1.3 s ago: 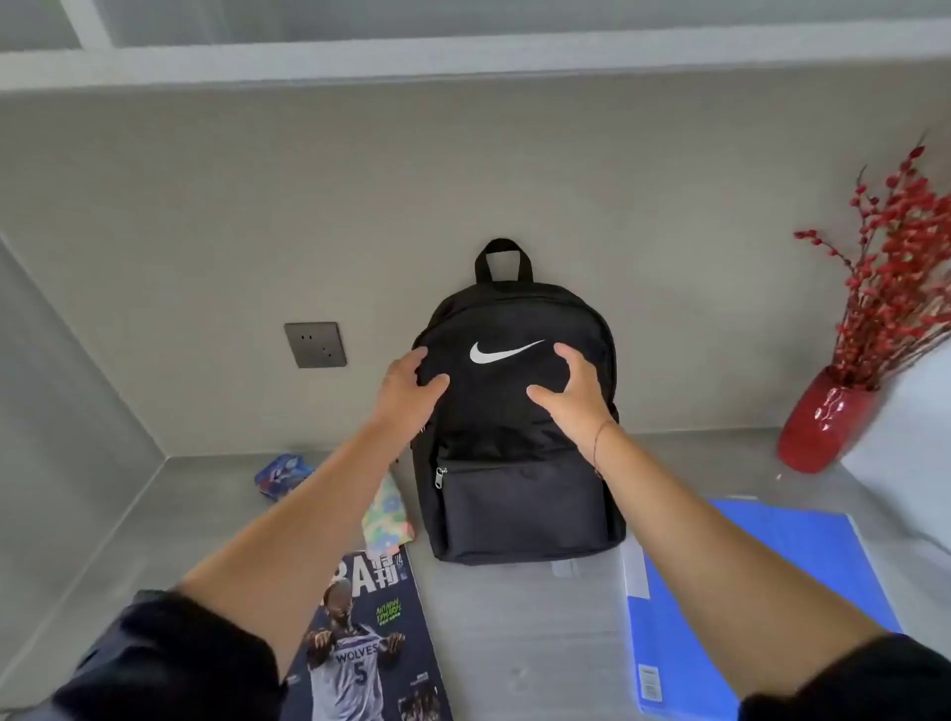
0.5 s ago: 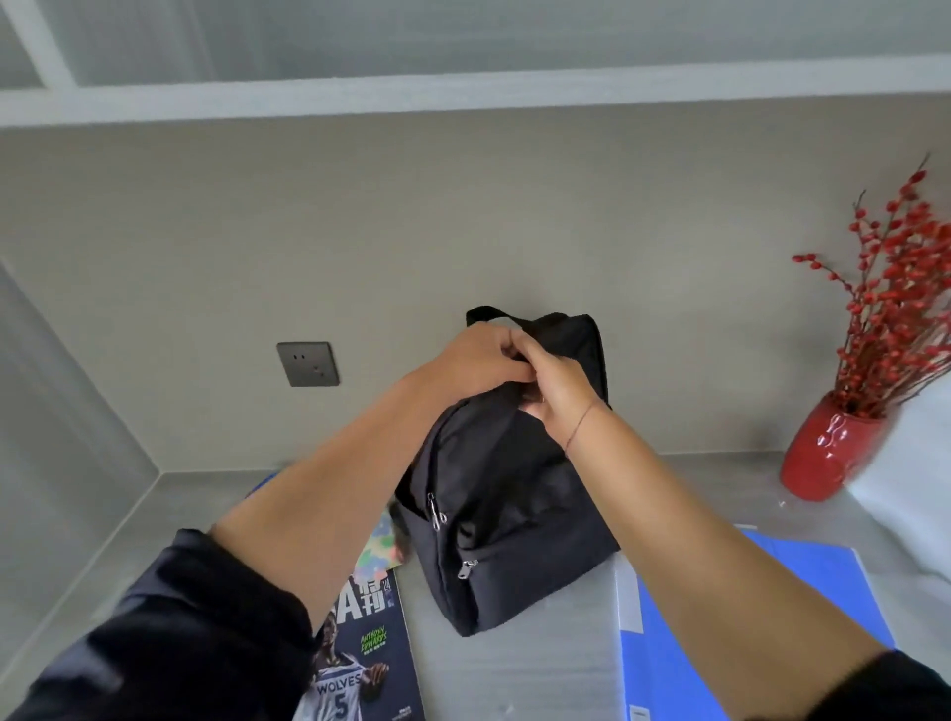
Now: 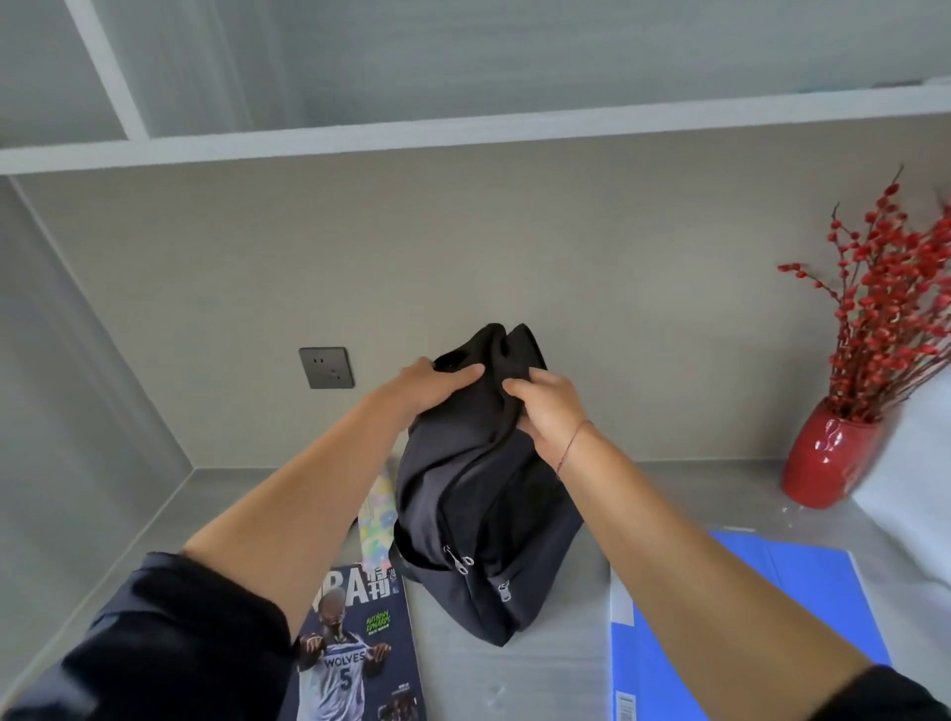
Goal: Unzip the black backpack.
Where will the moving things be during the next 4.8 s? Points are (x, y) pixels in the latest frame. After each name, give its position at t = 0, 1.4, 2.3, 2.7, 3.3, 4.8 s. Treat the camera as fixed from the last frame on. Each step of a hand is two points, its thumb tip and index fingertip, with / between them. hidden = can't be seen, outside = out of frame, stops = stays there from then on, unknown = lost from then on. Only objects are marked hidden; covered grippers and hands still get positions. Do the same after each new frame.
black Nike backpack: (484, 488) (507, 542) (485, 631) (525, 587) (513, 579) (525, 579)
left hand: (490, 362)/(446, 377) (425, 425)/(392, 464) (417, 606)/(393, 583) (446, 605)/(440, 596) (624, 562)/(607, 575) (641, 649)/(613, 661)
right hand: (503, 386)/(492, 375) (497, 504)/(472, 488) (579, 608)/(583, 608) (625, 523)/(622, 529) (635, 567)/(637, 576) (640, 701)/(644, 700)

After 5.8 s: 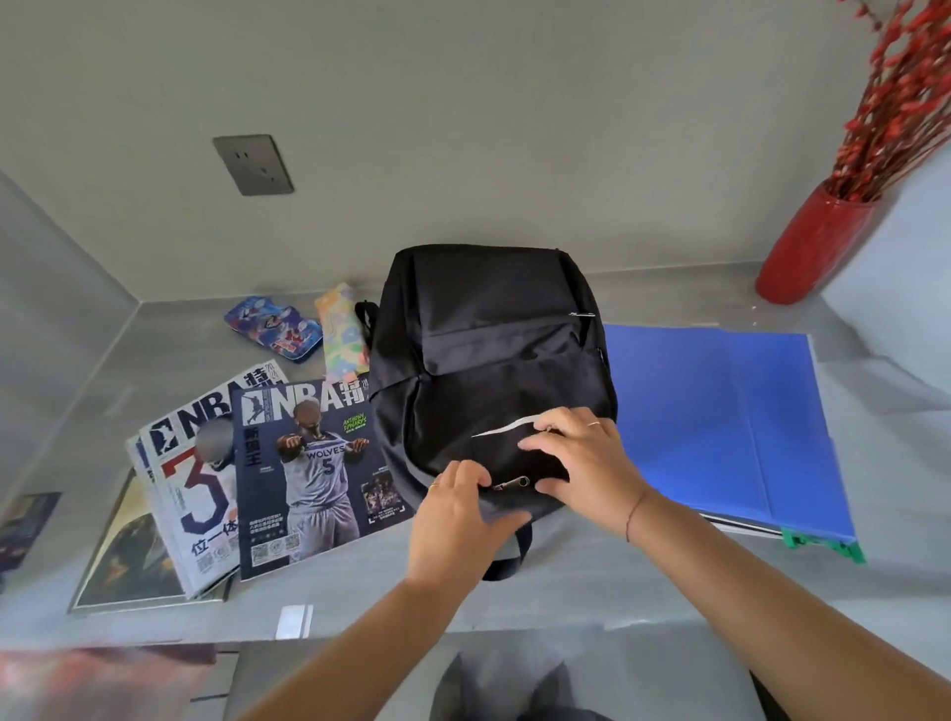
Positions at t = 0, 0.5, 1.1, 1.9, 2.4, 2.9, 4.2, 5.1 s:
left hand: (525, 509)/(489, 480) (509, 488)/(506, 483) (452, 473)/(454, 469) (387, 421)/(396, 420) (369, 395)/(377, 394) (373, 367)/(381, 346) (573, 303)/(574, 314) (405, 332)/(393, 327)
right hand: (539, 484)/(523, 446) (530, 462)/(532, 471) (535, 456)/(537, 467) (399, 441)/(428, 431) (418, 410)/(424, 414) (460, 347)/(447, 340) (568, 329)/(571, 317) (582, 329)/(579, 330)

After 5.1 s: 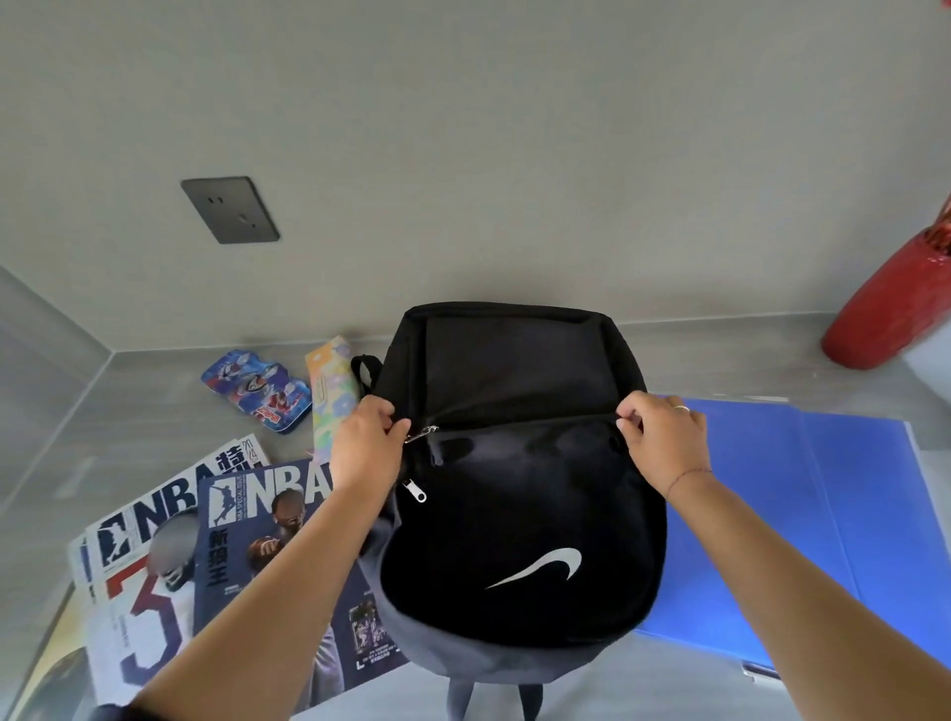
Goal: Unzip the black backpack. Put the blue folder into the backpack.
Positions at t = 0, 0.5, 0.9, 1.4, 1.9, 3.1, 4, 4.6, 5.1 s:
black Nike backpack: (516, 479) (507, 482) (504, 489) (504, 480) (506, 470) (504, 472) (504, 472) (504, 472) (497, 461)
blue folders: (788, 528) (788, 528) (788, 528) (788, 528) (788, 528) (769, 533) (878, 486) (886, 483) (599, 650)
left hand: (405, 417)/(392, 407) (436, 619)/(459, 564) (450, 638)/(466, 543) (405, 342)/(416, 362) (413, 390)/(415, 408) (706, 553)/(635, 507) (804, 509)/(759, 466) (787, 501)/(770, 480) (439, 489)/(450, 495)
right hand: (625, 416)/(621, 416) (630, 596)/(590, 550) (622, 498)/(622, 514) (630, 312)/(604, 345) (611, 363)/(619, 379) (934, 583)/(943, 578) outside outside (705, 661)/(668, 587)

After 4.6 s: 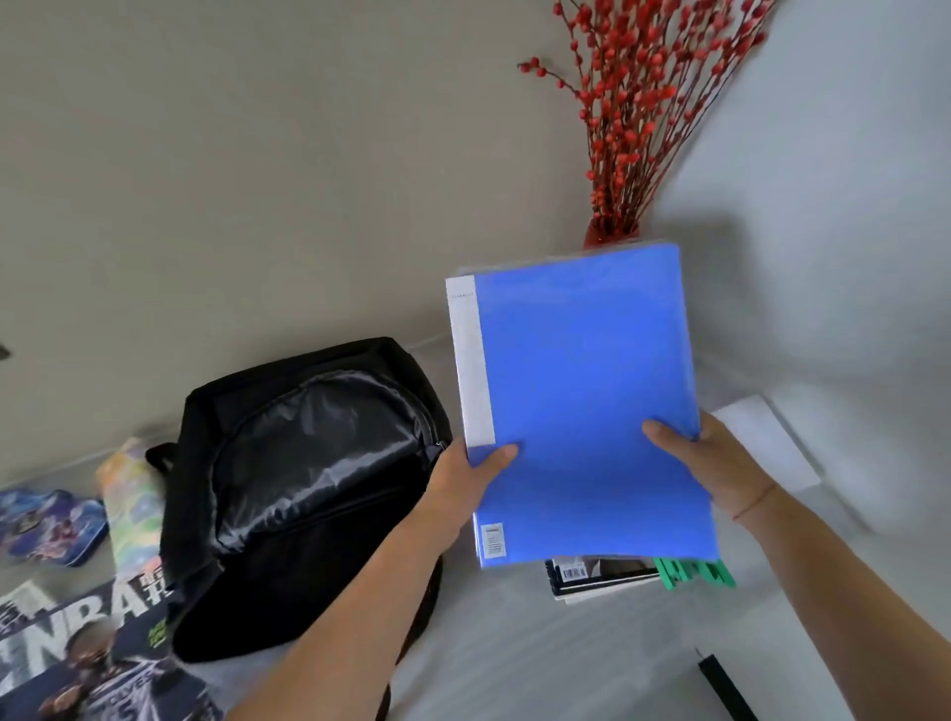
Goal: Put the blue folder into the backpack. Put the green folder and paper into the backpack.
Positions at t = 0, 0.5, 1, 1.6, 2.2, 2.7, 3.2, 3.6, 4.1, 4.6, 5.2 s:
black Nike backpack: (302, 513) (311, 504) (325, 507) (332, 507) (340, 509) (343, 508) (326, 511) (298, 503) stops
blue folders: (582, 409) (407, 638) (396, 691) (370, 654) (329, 629) (322, 551) (322, 542) stops
green-spined clear folders with paper: (736, 476) (736, 476) (736, 476) (736, 476) (736, 476) (736, 476) (736, 476) (690, 462) (686, 490) (662, 489) (648, 411)
left hand: (518, 447)/(513, 435) (245, 554)/(256, 556) (261, 536)/(284, 498) (239, 572)/(245, 550) (270, 533)/(266, 534) (258, 529)/(265, 527) (266, 546)/(281, 527) (501, 503)/(505, 480) (652, 465)/(622, 477) (663, 469)/(625, 468) (571, 429)/(573, 385)
right hand: (638, 419)/(636, 405) (472, 601)/(454, 554) (455, 647)/(441, 627) (419, 600)/(412, 606) (411, 664)/(426, 650) (376, 541)/(399, 543) (410, 539)/(426, 515) (637, 470)/(646, 453) (734, 486)/(751, 463) (660, 496)/(643, 479) (717, 417)/(691, 401)

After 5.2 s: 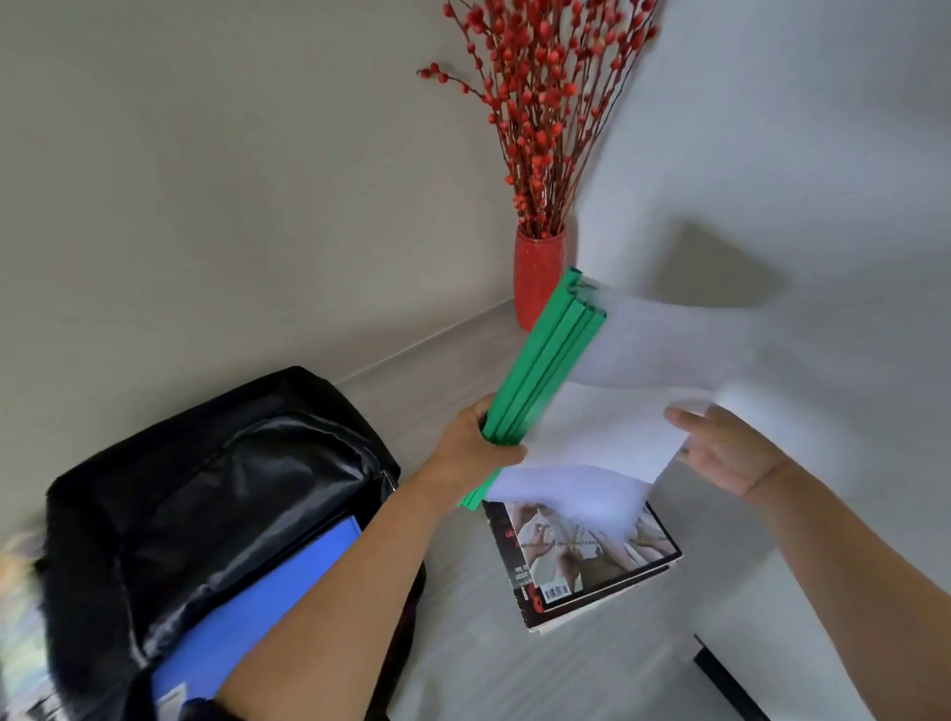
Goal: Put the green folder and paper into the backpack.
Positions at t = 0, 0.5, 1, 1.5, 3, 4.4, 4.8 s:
black Nike backpack: (230, 565) (230, 565) (230, 565) (267, 550) (263, 568) (267, 570) (269, 578)
green-spined clear folders with paper: (602, 409) (557, 423) (448, 535) (384, 717) (335, 720) (315, 714) (280, 673)
left hand: (523, 450)/(519, 401) (504, 474)/(470, 449) (390, 563)/(380, 544) (186, 659)/(213, 599) (103, 675)/(142, 633) (130, 643)/(169, 601) (128, 642)/(172, 602)
right hand: (666, 419)/(639, 401) (609, 457)/(604, 440) (519, 512)/(516, 503) (468, 686)/(453, 666) (412, 647)/(402, 665) outside outside/(202, 692)

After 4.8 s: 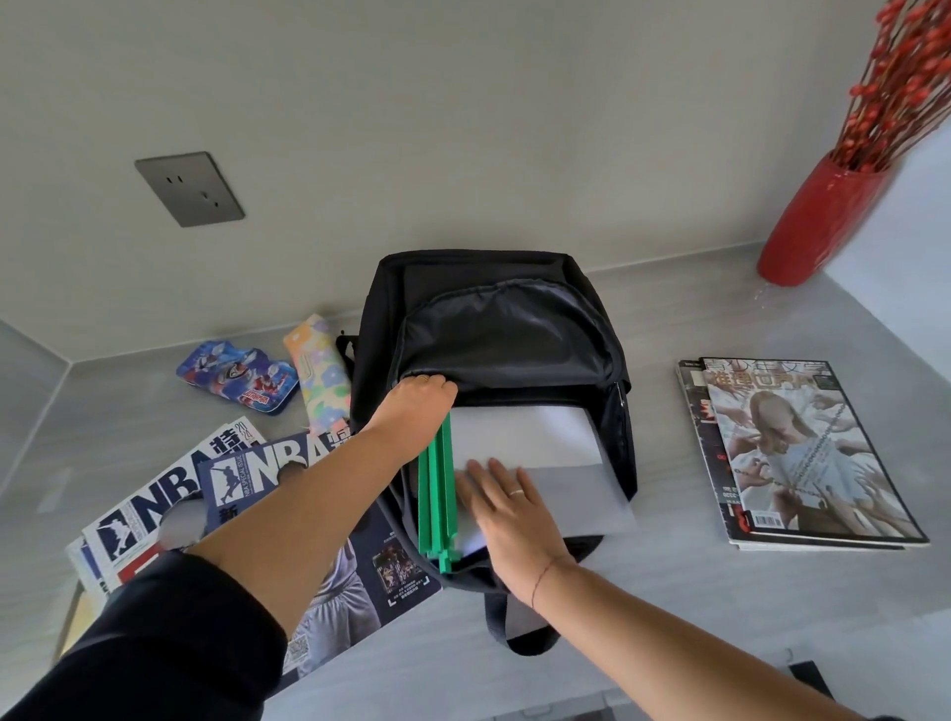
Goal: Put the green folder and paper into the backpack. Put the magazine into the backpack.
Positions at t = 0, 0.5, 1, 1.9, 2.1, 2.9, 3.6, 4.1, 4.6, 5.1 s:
green-spined clear folders with paper: (513, 479) (521, 451) stops
stack of NBA magazines: (267, 543) (267, 543) (267, 543) (267, 543) (266, 564) (196, 566) (160, 514) (202, 464) (244, 441) (283, 392)
left hand: (415, 409)/(443, 395) (422, 408)/(444, 393) (497, 448)/(496, 420) (346, 462)/(335, 444) (240, 555)/(211, 550) (123, 572)/(123, 593) (143, 562)/(117, 525) (202, 508)/(181, 470) (225, 485)/(205, 473) (253, 403)/(245, 391)
right hand: (488, 520)/(462, 465) (491, 466)/(464, 414) (633, 460)/(635, 422) (407, 476)/(377, 461) (321, 561)/(312, 518) (294, 529)/(302, 507) (240, 476)/(249, 443) (272, 424)/(288, 383) (321, 447)/(323, 424) (392, 405)/(384, 368)

